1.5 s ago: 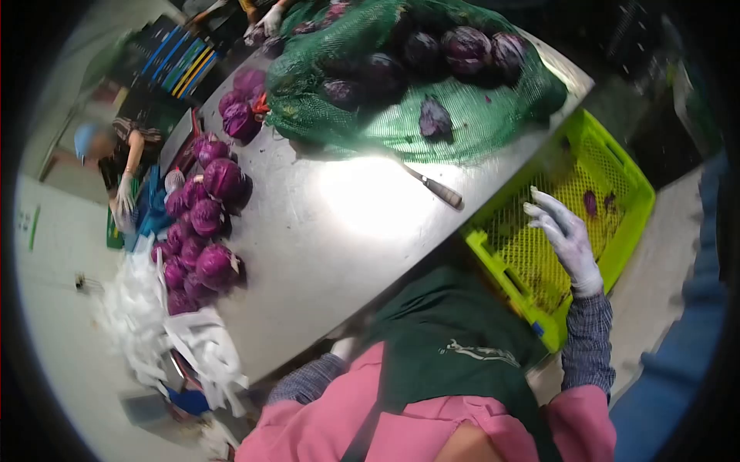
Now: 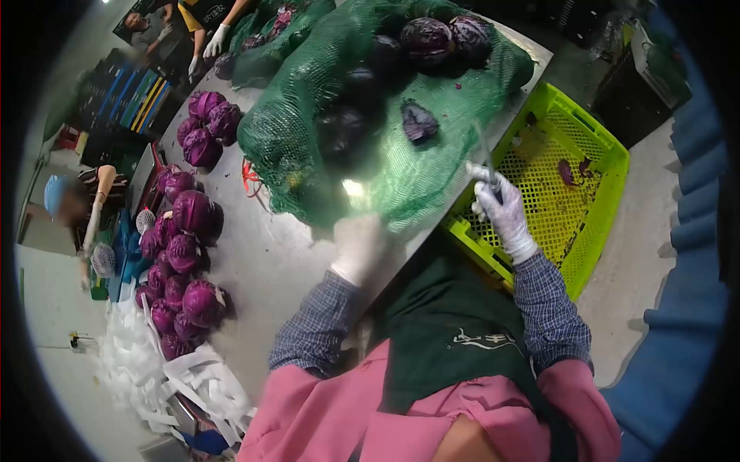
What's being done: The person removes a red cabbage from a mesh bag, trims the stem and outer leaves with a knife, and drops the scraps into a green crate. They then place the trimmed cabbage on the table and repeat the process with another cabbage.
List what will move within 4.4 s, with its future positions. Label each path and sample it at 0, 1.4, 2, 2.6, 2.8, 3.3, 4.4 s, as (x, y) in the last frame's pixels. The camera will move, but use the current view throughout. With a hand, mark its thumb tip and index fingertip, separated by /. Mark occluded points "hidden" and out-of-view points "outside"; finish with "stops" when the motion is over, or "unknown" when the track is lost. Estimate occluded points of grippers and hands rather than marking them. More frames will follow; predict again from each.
red cabbage: hidden (429, 179) (441, 205) (470, 176) (469, 173) (471, 183) (465, 181)
knife with dark handle: (488, 165) (469, 191) (464, 189) (498, 163) (501, 161) (506, 169) (505, 170)
left hand: (388, 226)/(376, 227) (439, 207)/(411, 152) (449, 233)/(433, 179) (474, 214)/(466, 141) (468, 204)/(460, 139) (477, 215)/(458, 153) (468, 211)/(448, 150)
right hand: (479, 185)/(471, 171) (463, 205)/(464, 200) (458, 202)/(458, 198) (484, 194)/(486, 166) (485, 189)/(490, 172) (493, 176)/(482, 177) (484, 177)/(480, 176)

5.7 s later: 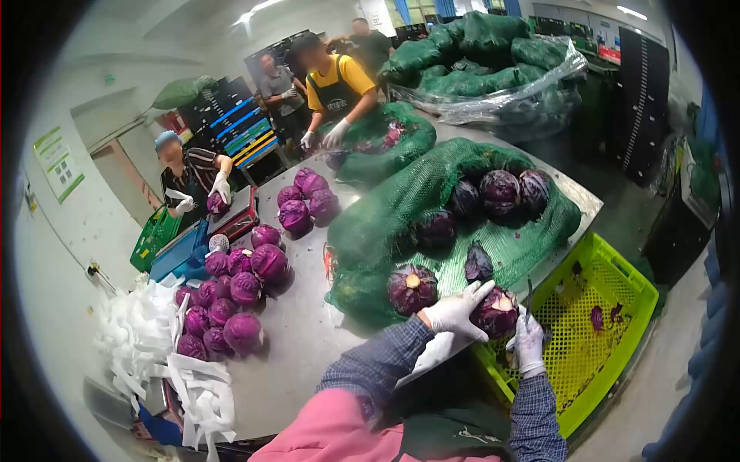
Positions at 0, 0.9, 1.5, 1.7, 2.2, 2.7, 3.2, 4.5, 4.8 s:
red cabbage: (495, 312) (476, 287) (479, 287) (480, 287) (481, 288) (480, 286) (485, 284) (464, 305) (475, 304)
knife with dark handle: (528, 305) (536, 247) (521, 344) (544, 375) hidden hidden hidden (504, 309) (503, 303)
left hand: (481, 338)/(491, 281) (482, 306)/(468, 266) (487, 304)/(473, 269) (488, 303)/(473, 271) (490, 301)/(477, 268) (492, 304)/(474, 263) (493, 306)/(475, 266) (469, 325)/(454, 278) (477, 330)/(460, 278)
right hand: (520, 315)/(516, 306) (532, 291)/(531, 243) (524, 369)/(525, 348) (540, 389)/(544, 375) outside outside outside (496, 312)/(493, 321) (493, 315)/(488, 326)

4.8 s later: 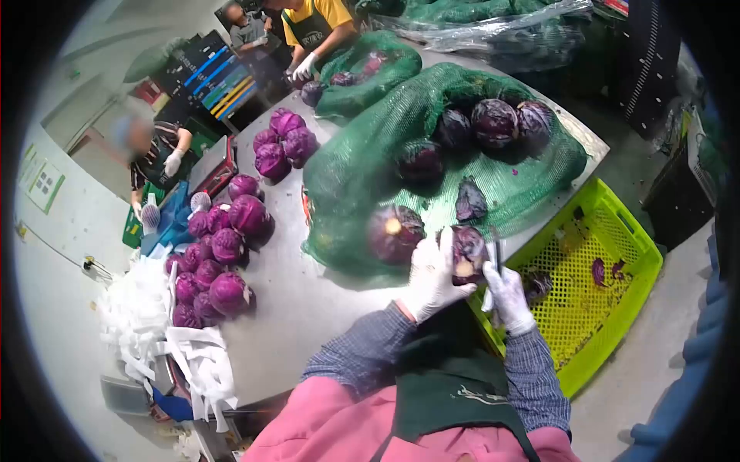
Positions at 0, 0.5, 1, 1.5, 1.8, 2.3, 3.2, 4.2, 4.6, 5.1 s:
red cabbage: (465, 254) (486, 245) (489, 238) (500, 243) (488, 244) (492, 242) (486, 240) (481, 238) (489, 241) (478, 239)
knife with dark handle: (497, 253) (530, 250) (509, 235) (526, 223) (526, 222) (510, 239) (510, 245) (512, 235) (507, 228) (545, 253)
left hand: (468, 284)/(446, 224) (489, 268)/(474, 217) (499, 264)/(481, 225) (502, 264)/(490, 225) (489, 266)/(475, 220) (504, 267)/(491, 229) (489, 255)/(480, 214) (484, 249)/(475, 213) (493, 254)/(485, 216) (480, 240)/(465, 208)
right hand: (486, 267)/(481, 278) (533, 262)/(527, 255) (498, 257)/(512, 235) (520, 217)/(513, 234) (533, 223)/(531, 227) (495, 251)/(504, 240) (510, 251)/(508, 252) (510, 246)/(513, 244) (504, 235)/(510, 233) (533, 269)/(545, 257)

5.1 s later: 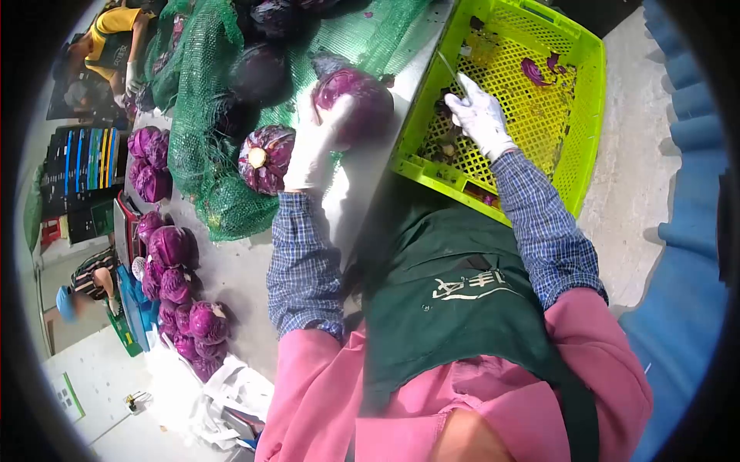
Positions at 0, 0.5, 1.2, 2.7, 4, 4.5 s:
red cabbage: (354, 105) (365, 98) (364, 110) (367, 97) (361, 112) (357, 116)
knife with dark handle: (454, 75) (396, 84) (402, 92) (380, 61) (394, 69) hidden
left hand: (353, 106)/(320, 83) (384, 126)/(345, 73) (383, 144)/(327, 78) (373, 134)/(328, 80) (389, 143)/(339, 89) (387, 134)/(335, 93)
right hand: (450, 100)/(457, 80) (395, 98)/(397, 84) (391, 109)/(384, 93) (389, 78)/(379, 60) (385, 97)/(394, 101) (451, 111)/(449, 117)

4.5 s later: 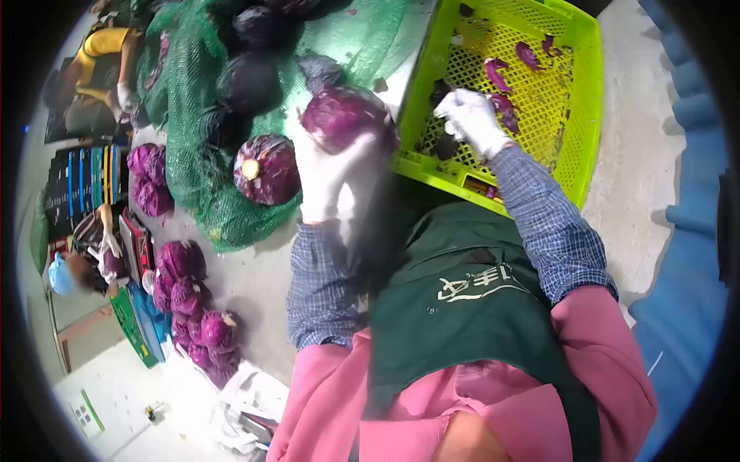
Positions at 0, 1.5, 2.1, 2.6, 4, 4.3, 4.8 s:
red cabbage: (345, 120) (362, 110) (367, 119) (371, 99) (359, 113) (356, 108) (362, 114)
knife with dark handle: hidden (390, 79) (387, 79) (367, 98) (408, 133) (444, 68) (397, 83)
left hand: (376, 136)/(320, 98) (383, 139)/(324, 86) (377, 158)/(325, 92) (401, 119)/(352, 87) (397, 137)/(329, 99) (395, 123)/(329, 95) (397, 138)/(335, 97)
right hand: (444, 104)/(443, 111) (366, 92)/(387, 65) (394, 89)/(384, 85) (383, 110)/(395, 69) (414, 147)/(412, 107) (450, 84)/(436, 86) (395, 87)/(410, 82)

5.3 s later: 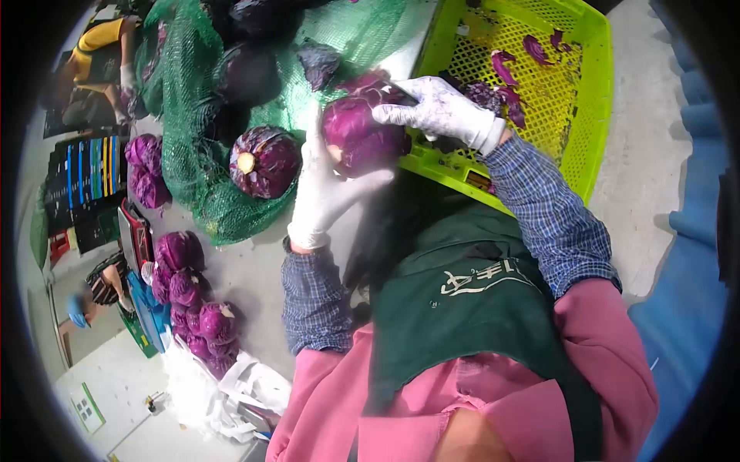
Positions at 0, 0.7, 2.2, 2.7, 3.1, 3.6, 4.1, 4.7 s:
red cabbage: (363, 133) (365, 133) (349, 121) (362, 107) (348, 104) (348, 90) (344, 117) (348, 123)
knife with dark handle: (393, 88) (419, 98) (489, 58) (390, 89) (388, 88) (353, 84) (401, 72) (365, 96)
purple cabbage leaf: hidden (394, 94) (494, 62) (503, 58) stops
left hand: (385, 176)/(324, 106) (397, 162)/(320, 109) (388, 142)/(312, 105) (396, 137)/(323, 91) (378, 125)/(308, 86) (380, 111)/(334, 82) (377, 141)/(301, 100) (379, 151)/(316, 98)
right hand: (375, 115)/(384, 94) (425, 115)/(420, 87) (488, 70)/(498, 67) (411, 114)/(409, 90) (398, 100)/(395, 84) (387, 85)/(386, 77) (409, 75)/(409, 73) (372, 122)/(372, 88)

